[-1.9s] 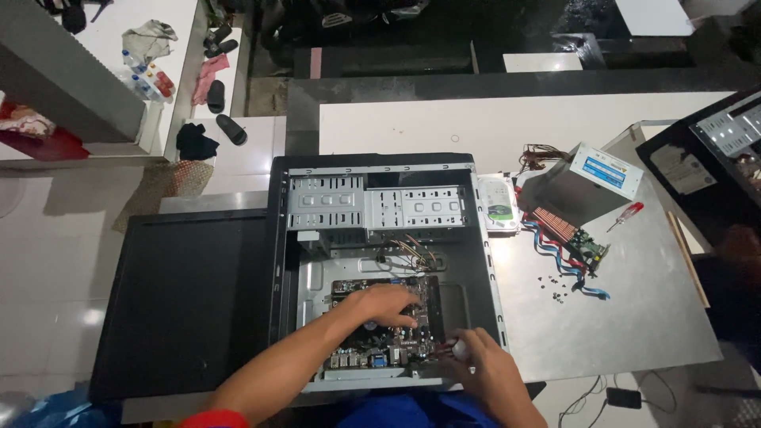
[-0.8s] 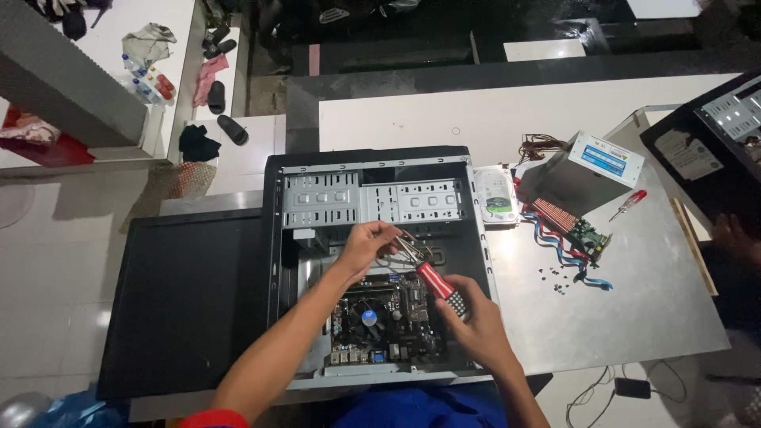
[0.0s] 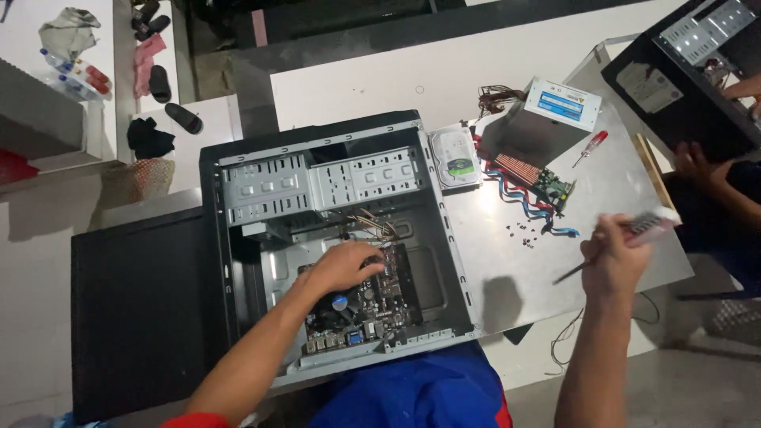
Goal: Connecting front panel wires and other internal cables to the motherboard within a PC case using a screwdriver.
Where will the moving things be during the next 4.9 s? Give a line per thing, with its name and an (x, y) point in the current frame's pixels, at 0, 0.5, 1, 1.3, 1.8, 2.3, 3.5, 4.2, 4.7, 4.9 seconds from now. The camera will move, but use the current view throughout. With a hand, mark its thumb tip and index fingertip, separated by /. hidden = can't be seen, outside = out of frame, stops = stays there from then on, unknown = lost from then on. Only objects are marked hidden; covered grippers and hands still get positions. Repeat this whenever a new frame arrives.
large screwdriver with stars-and-stripes handle: (628, 239) (545, 223) (568, 227) (550, 229) (543, 226) (555, 224) (469, 245) (463, 239) hidden hidden
left hand: (384, 265)/(382, 259) (375, 268)/(374, 258) (377, 270)/(374, 258) (377, 270)/(374, 258) stops
right hand: (600, 212)/(612, 226) (542, 238)/(545, 231) (559, 239)/(566, 229) (544, 244)/(550, 233) (544, 239)/(547, 233) (544, 235)/(555, 233) (459, 250)/(473, 240) (449, 246)/(460, 238) (452, 244)/(459, 238) (456, 243)/(462, 236)

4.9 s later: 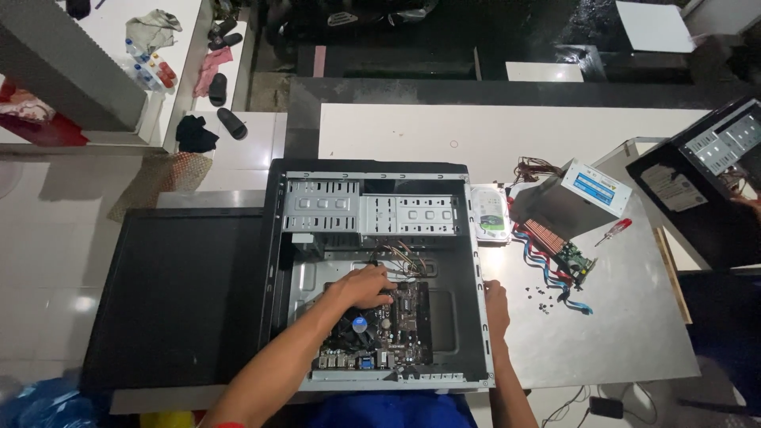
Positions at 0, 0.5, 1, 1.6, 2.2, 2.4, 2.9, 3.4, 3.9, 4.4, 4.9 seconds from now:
large screwdriver with stars-and-stripes handle: hidden hidden hidden hidden (480, 281) (481, 282) (588, 307) (562, 289) (561, 284) stops
right hand: (479, 289)/(484, 285) (476, 291)/(483, 287) (471, 298)/(479, 288) (476, 292)/(485, 283) (479, 287)/(486, 275) (478, 288)/(482, 280) (570, 307)/(575, 310) (556, 304)/(564, 296) (554, 299)/(562, 292) stops

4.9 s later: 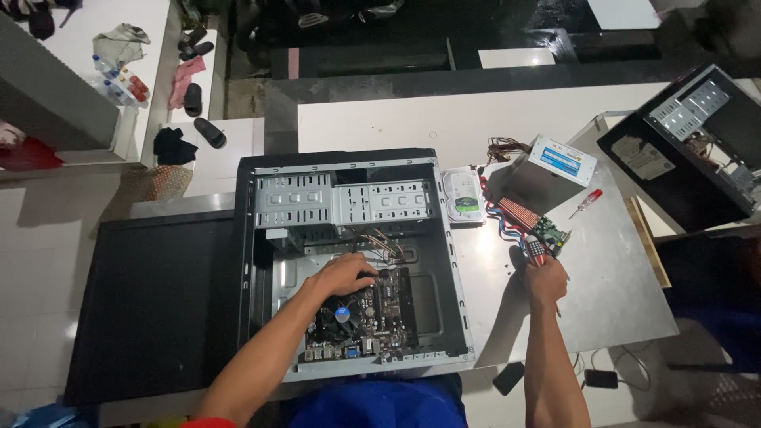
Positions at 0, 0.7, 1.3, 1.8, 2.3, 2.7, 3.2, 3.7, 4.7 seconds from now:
large screwdriver with stars-and-stripes handle: (536, 254) (533, 263) (565, 268) (575, 301) stops
right hand: (530, 268)/(541, 261) (526, 276)/(535, 267) (550, 276)/(555, 274) (554, 294)/(556, 301) (552, 294)/(553, 303) stops

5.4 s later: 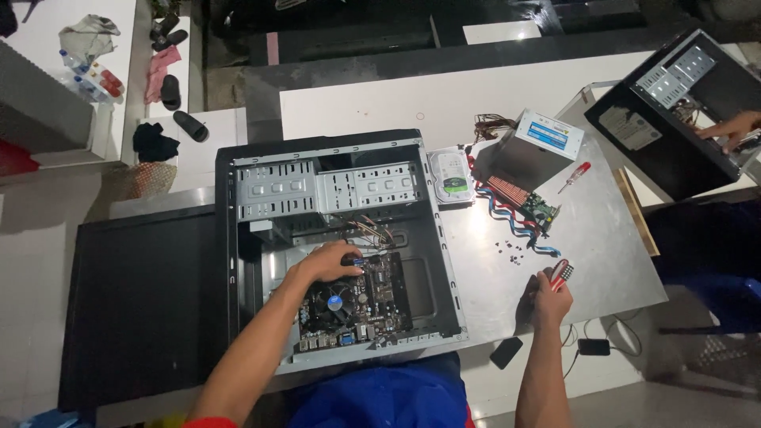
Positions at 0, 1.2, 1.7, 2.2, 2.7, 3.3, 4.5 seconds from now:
large screwdriver with stars-and-stripes handle: (558, 278) (542, 264) (542, 258) (516, 239) (513, 239) (541, 231) (544, 258)
right hand: (537, 276)/(541, 280) (526, 262)/(529, 271) (527, 264)/(529, 266) (512, 255)/(518, 246) (509, 253)/(516, 245) (524, 221)/(524, 215) (531, 270)/(540, 263)

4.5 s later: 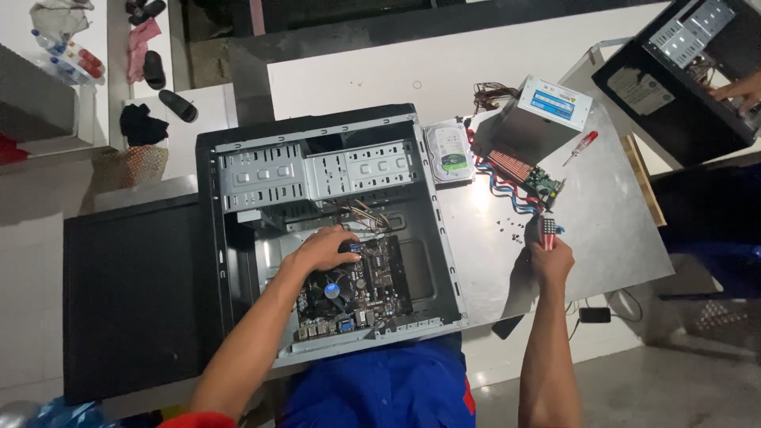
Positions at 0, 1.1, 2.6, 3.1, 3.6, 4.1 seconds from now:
large screwdriver with stars-and-stripes handle: (547, 234) (559, 241) (532, 217) (474, 230) (465, 229) (457, 238)
left hand: (360, 257)/(357, 244) (359, 256)/(356, 244) (360, 251)/(357, 242) (356, 258)/(352, 242) (275, 222)/(277, 208) (270, 231)/(256, 199)
right hand: (534, 247)/(543, 239) (539, 241)/(546, 244) (524, 227)/(531, 222) (466, 239)/(482, 229) (458, 239)/(479, 223) (367, 230)/(352, 213)

